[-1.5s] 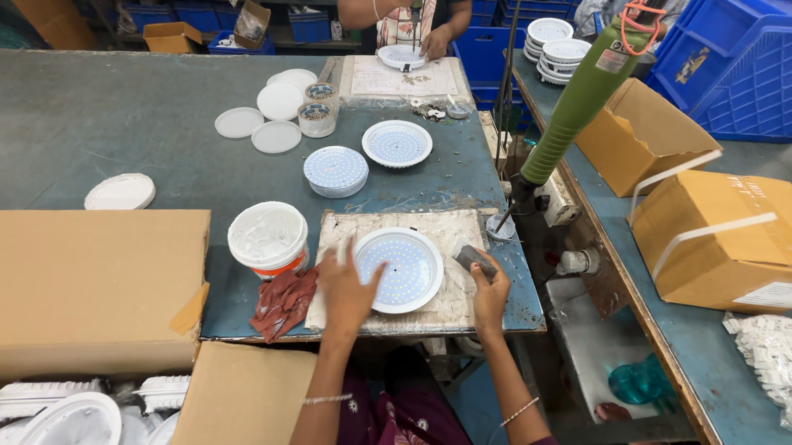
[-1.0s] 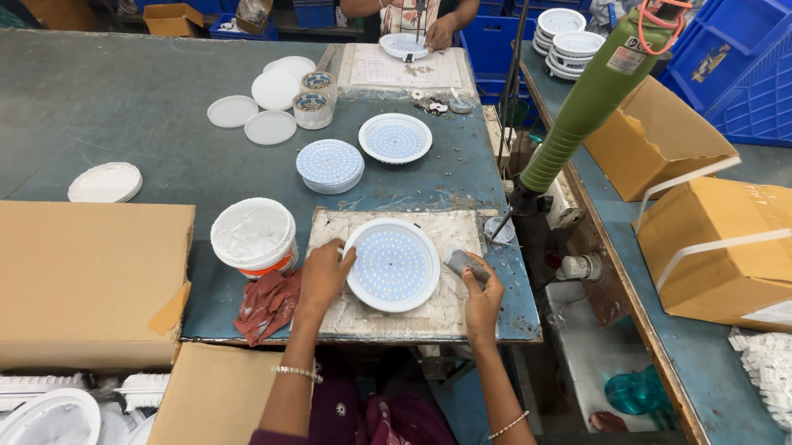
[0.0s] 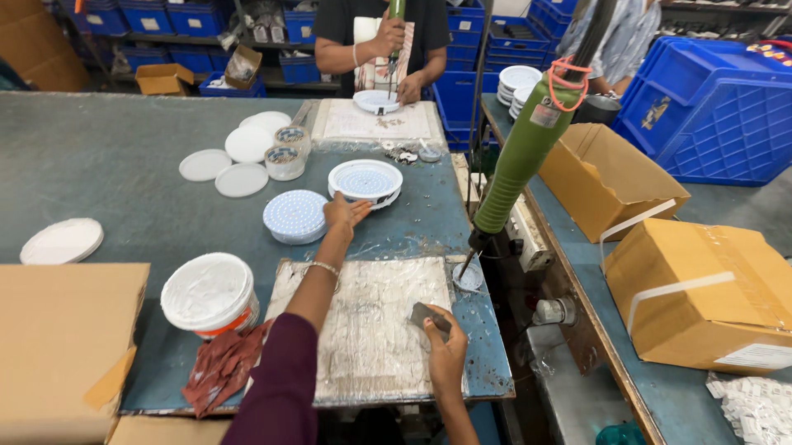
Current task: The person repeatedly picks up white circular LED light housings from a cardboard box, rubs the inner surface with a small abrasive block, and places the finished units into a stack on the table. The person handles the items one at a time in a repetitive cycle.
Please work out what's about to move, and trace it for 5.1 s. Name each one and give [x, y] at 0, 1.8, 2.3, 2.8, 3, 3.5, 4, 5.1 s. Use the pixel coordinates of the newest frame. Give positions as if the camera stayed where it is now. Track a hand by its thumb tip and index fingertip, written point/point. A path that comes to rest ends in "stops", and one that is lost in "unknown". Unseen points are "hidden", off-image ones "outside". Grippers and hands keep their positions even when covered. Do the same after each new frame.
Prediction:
white round housing with LED board fitted: [365, 180] hidden hidden hidden [345, 183] stops
grey metal scraper: [429, 319] hidden hidden hidden [431, 302] [432, 309] [426, 309] [394, 291]
white round light housing: hidden outside outside outside outside [351, 340] stops
left hand: [338, 190]/[352, 200] outside outside outside outside [360, 397]/[362, 379] [222, 329]/[168, 321] [248, 318]/[181, 284]

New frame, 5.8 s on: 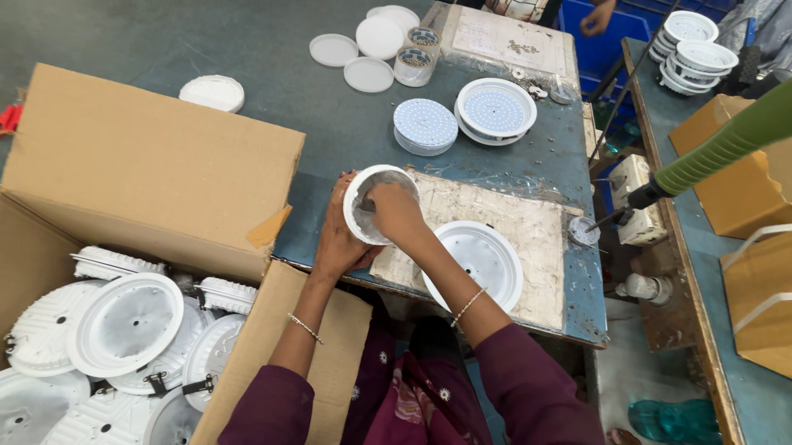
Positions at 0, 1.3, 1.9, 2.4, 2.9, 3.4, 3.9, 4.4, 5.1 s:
grey metal scraper: hidden [360, 183] [415, 183] [473, 255] [485, 277] [506, 240] [468, 237] [480, 297] [492, 279]
white paste tub with orange label: [379, 205] [364, 195] [353, 187] [356, 180] stops
left hand: [388, 235]/[350, 178] [384, 226]/[336, 175] [371, 221]/[323, 188] [433, 239]/[424, 250] [437, 234]/[430, 253] stops
right hand: [377, 209]/[366, 202] [361, 193]/[363, 173] [420, 181]/[426, 168] [485, 274]/[479, 249] [490, 298]/[484, 282] [502, 236]/[506, 245] [465, 245]/[467, 239] [495, 306]/[462, 296] [506, 287]/[492, 273]

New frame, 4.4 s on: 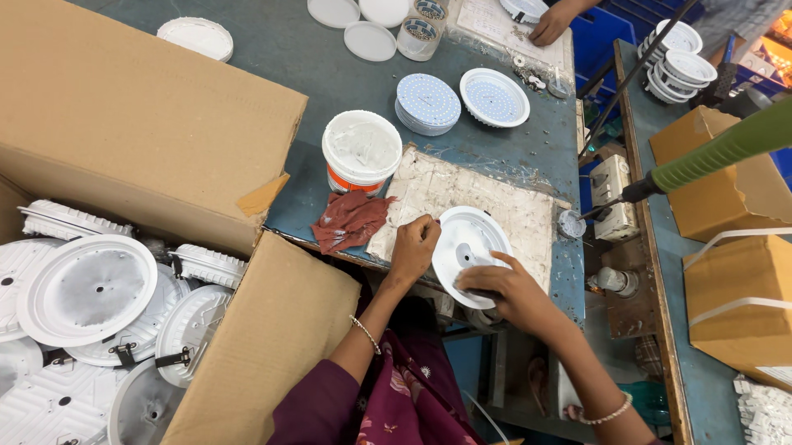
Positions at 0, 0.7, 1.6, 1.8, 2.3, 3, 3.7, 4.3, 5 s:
grey metal scraper: [476, 286] [487, 268] [483, 270] [486, 268] [485, 268] [454, 245] [465, 282] [478, 278] [498, 280]
right hand: [490, 295]/[459, 283] [502, 277]/[488, 262] [494, 275]/[481, 265] [497, 270]/[485, 256] [488, 272]/[491, 264] [459, 251]/[457, 241] [482, 286]/[458, 270] [492, 284]/[469, 271] [501, 280]/[486, 269]

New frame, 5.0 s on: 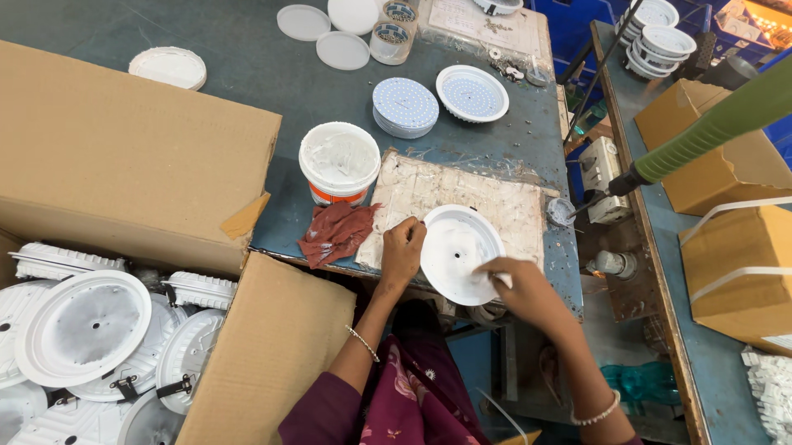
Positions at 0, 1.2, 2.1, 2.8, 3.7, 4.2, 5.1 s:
grey metal scraper: [489, 276] [490, 270] [459, 282] [514, 241] [517, 240] [531, 239] [447, 317]
round LED circuit board: [405, 103] [405, 103] [405, 103] [405, 103] [424, 84] [462, 202] [433, 286]
left hand: [422, 224]/[416, 238] [423, 224]/[417, 238] [421, 224]/[415, 237] [428, 191]/[415, 172] [467, 88]/[411, 49] [421, 183]/[474, 166] [400, 281]/[444, 258]
right hand: [492, 276]/[476, 266] [496, 277]/[483, 264] [476, 286]/[450, 275] [516, 239]/[510, 235] [521, 240]/[516, 238] [536, 241]/[527, 233] [453, 334]/[446, 299]

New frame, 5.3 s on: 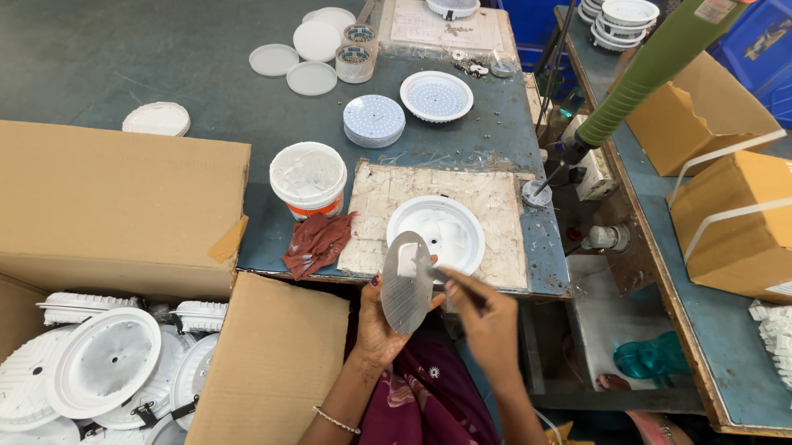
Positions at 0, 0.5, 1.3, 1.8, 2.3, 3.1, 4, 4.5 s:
grey metal scraper: [458, 287] [462, 279] [468, 272] [469, 273] [456, 314] [453, 332] [482, 310] [464, 305]
round LED circuit board: [406, 282] [425, 292] [433, 293] [433, 292] [434, 290] [433, 289] stops
left hand: [378, 276]/[414, 256] [414, 288]/[425, 252] [434, 312]/[435, 249] [422, 300]/[431, 249] [417, 278]/[437, 263] [410, 263]/[443, 266] [390, 262]/[443, 261] [389, 263]/[437, 257]
right hand: [449, 289]/[444, 270] [445, 280]/[446, 265] [451, 273]/[453, 270] [457, 275]/[461, 262] [442, 305]/[446, 286] [441, 318]/[441, 303] [478, 311]/[465, 297] [470, 310]/[455, 290]

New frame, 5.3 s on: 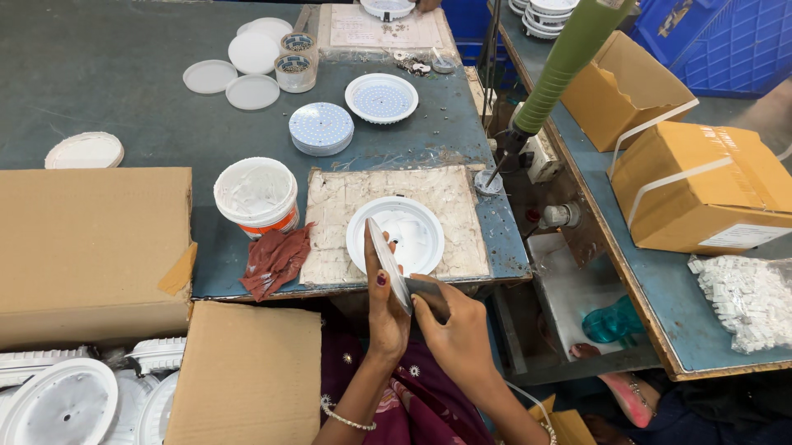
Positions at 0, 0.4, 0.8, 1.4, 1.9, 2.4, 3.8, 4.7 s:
grey metal scraper: [427, 297] [433, 273] [434, 257] [422, 268] [404, 259] [439, 268] [461, 219] [464, 214]
round LED circuit board: [389, 266] [381, 256] [382, 261] [382, 264] [393, 269] [392, 275] [384, 230] [396, 241]
left hand: [381, 276]/[369, 231] [389, 278]/[361, 222] [341, 265]/[381, 234] [352, 270]/[385, 241] [362, 267]/[391, 251] [345, 265]/[393, 246] [403, 245]/[375, 199] [366, 253]/[365, 252]
right hand: [416, 301]/[415, 276] [423, 284]/[430, 245] [426, 262]/[426, 248] [410, 279]/[407, 263] [400, 268]/[393, 249] [439, 280]/[419, 261] [464, 221]/[460, 217] [470, 214]/[465, 213]

